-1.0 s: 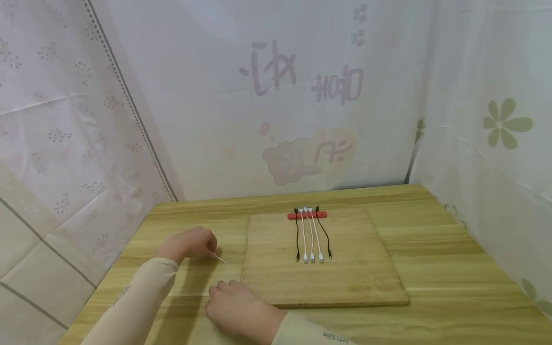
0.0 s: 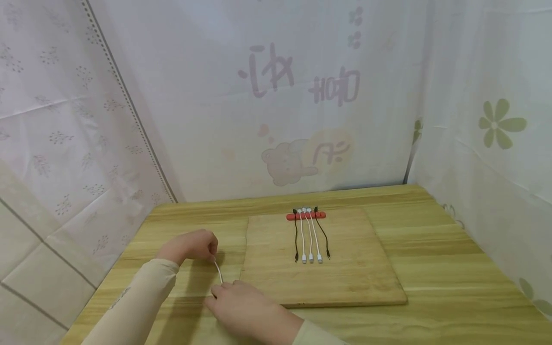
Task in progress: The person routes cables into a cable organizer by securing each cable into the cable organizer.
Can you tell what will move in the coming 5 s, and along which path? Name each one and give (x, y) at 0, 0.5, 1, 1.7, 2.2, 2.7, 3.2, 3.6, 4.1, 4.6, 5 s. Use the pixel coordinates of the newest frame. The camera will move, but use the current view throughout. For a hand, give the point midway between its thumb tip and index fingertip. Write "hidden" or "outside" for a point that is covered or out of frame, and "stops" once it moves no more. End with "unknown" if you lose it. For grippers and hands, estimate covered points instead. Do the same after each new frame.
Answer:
white USB cable: (220, 274) (221, 275) (229, 269) (243, 270) (250, 267) (249, 262) (258, 254) (282, 248) (310, 234) (325, 230) (326, 229)
left hand: (222, 259) (222, 257) (229, 253) (243, 238) (254, 238) (254, 235) (263, 226) (283, 221) (312, 211) (326, 208) (325, 207)
right hand: (225, 309) (230, 310) (236, 301) (261, 278) (253, 303) (249, 305) (268, 291) (299, 285) (325, 269) (340, 255) (343, 250)

